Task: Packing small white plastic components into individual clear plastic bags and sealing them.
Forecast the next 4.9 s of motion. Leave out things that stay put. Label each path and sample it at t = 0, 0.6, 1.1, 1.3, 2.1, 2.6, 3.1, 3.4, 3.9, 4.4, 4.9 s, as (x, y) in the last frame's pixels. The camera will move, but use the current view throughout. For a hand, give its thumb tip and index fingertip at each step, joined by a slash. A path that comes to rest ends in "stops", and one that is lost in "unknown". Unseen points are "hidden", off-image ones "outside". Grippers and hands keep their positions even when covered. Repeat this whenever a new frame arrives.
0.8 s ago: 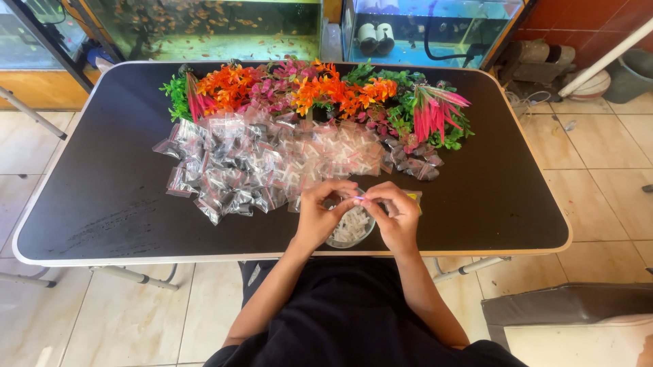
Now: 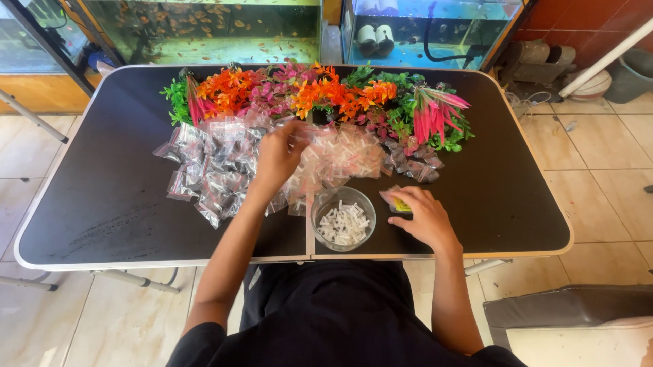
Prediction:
bundle of empty clear zip bags with yellow label: (399, 201) (395, 203) (428, 167) (422, 155) (408, 160) (416, 182) (423, 187) (424, 184) (402, 207) (402, 207) (402, 198)
small clear zip bag: hidden hidden hidden hidden hidden (392, 190) (389, 191) (387, 195) (388, 196) (387, 196) (368, 189)
left hand: (308, 143)/(308, 129) (302, 139)/(296, 121) (378, 167)/(381, 142) (398, 162)/(402, 137) (387, 152)/(380, 147) (398, 185)/(386, 180) (385, 182)/(385, 177) (382, 183)/(383, 176) (388, 191)/(385, 181) (388, 196)/(388, 185) (369, 192)/(362, 173)
right hand: (391, 222)/(391, 197) (396, 211)/(389, 203) (417, 167)/(420, 160) (407, 154)/(413, 147) (393, 154)/(400, 148) (402, 178)/(410, 174) (413, 180)/(423, 177) (412, 180)/(429, 168) (408, 188)/(408, 168) (395, 191)/(394, 187) (397, 203)/(402, 199)

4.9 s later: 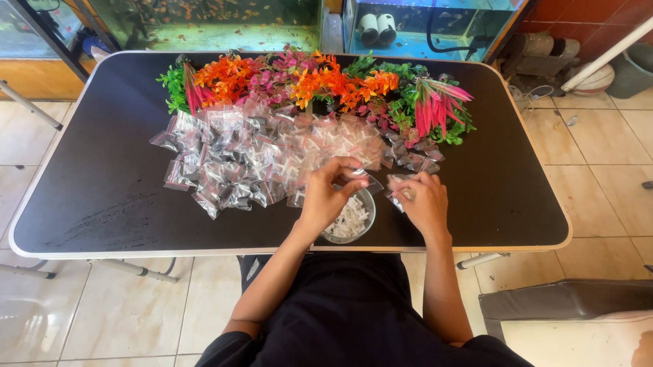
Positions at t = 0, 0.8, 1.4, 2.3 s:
small clear zip bag: (366, 180) (374, 192) (340, 189) (335, 186)
left hand: (368, 184)/(360, 165) (380, 190)/(381, 183) (356, 184)/(346, 177) (350, 182)/(341, 177)
right hand: (395, 196)/(400, 191) (373, 190)/(377, 188) (334, 219)/(342, 205) (336, 205)/(331, 191)

